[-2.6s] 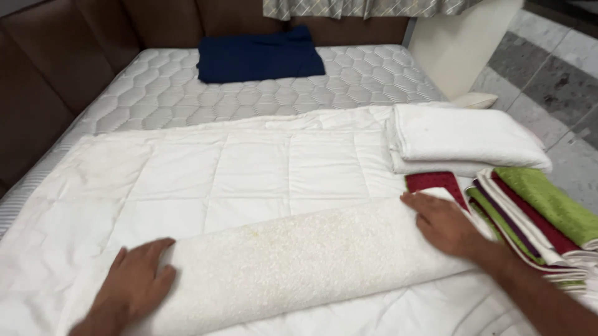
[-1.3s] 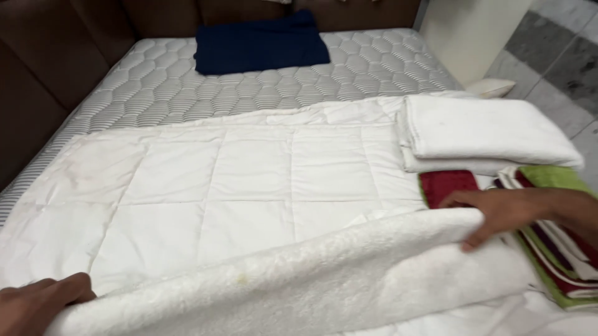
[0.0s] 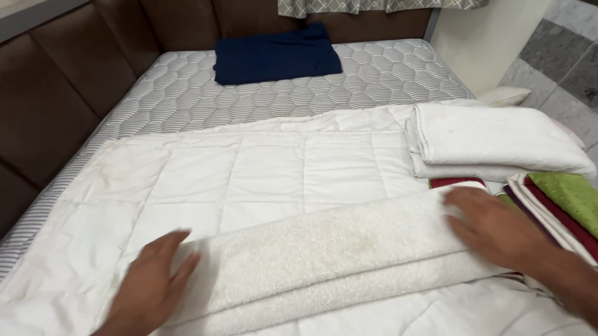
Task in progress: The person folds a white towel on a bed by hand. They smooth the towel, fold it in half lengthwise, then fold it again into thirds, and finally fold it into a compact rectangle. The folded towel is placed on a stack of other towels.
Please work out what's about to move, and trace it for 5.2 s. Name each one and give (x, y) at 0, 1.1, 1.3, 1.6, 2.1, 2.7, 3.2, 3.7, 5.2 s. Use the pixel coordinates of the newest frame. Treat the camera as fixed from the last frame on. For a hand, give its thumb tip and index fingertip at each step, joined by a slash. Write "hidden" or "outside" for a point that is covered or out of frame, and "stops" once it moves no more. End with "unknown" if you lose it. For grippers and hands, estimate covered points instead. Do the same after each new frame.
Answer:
left hand: (197, 256)/(184, 234) (207, 250)/(187, 225) (193, 255)/(171, 234) (194, 252)/(162, 233) (257, 261)/(242, 226) (299, 248)/(280, 214) (313, 226)/(297, 202) (304, 248)/(288, 217) (147, 284)/(110, 292)
right hand: (454, 223)/(445, 201) (446, 203)/(455, 179) (448, 208)/(458, 186) (441, 211)/(452, 188) (390, 240)/(394, 205) (334, 240)/(340, 208) (320, 230)/(317, 204) (334, 243)/(342, 212) (285, 228)/(281, 214)

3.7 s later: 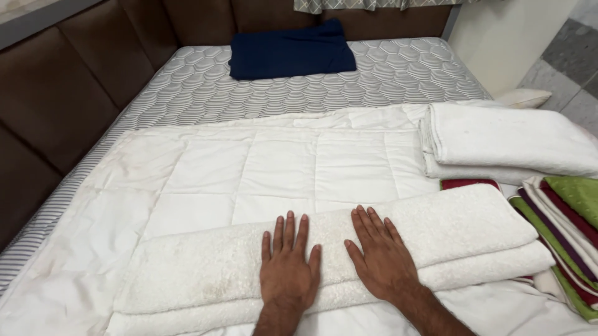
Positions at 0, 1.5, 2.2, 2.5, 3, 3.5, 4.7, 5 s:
white fluffy towel: (329, 259) (332, 254) (287, 264) (290, 261) (396, 213) (410, 231) (405, 237) (405, 237)
left hand: (319, 247)/(303, 216) (164, 276)/(128, 282) (77, 265)/(56, 279) (93, 308)/(98, 270) (379, 98)/(316, 77) (471, 182)/(448, 155) (396, 230)/(393, 191) (417, 238)/(412, 199)
right hand: (348, 244)/(357, 212) (300, 226)/(295, 212) (335, 208)/(319, 200) (321, 221)/(315, 209) (370, 215)/(357, 204) (484, 204)/(464, 207) (461, 201)/(461, 186) (427, 213)/(434, 186)

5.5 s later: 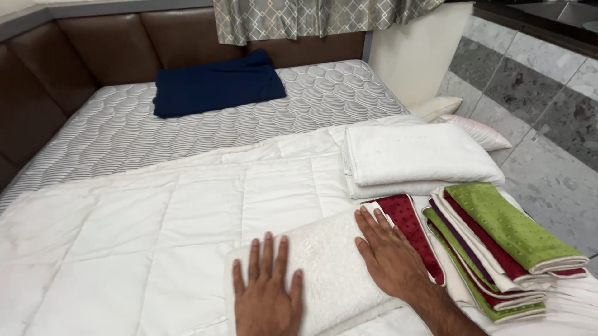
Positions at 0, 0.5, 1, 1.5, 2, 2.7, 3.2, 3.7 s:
white fluffy towel: (327, 271) (327, 271) (329, 269) (322, 259) (359, 210) (413, 141) (419, 134) (419, 134)
left hand: (300, 271)/(282, 237) (284, 302)/(264, 266) (258, 292)/(225, 285) (232, 292)/(223, 287) unknown
right hand: (358, 241)/(361, 213) (375, 241)/(382, 213) (379, 234)/(405, 239) (372, 241)/(391, 230) (418, 176)/(443, 167) (464, 138)/(479, 136) (435, 122)/(433, 108) (435, 132)/(441, 118)

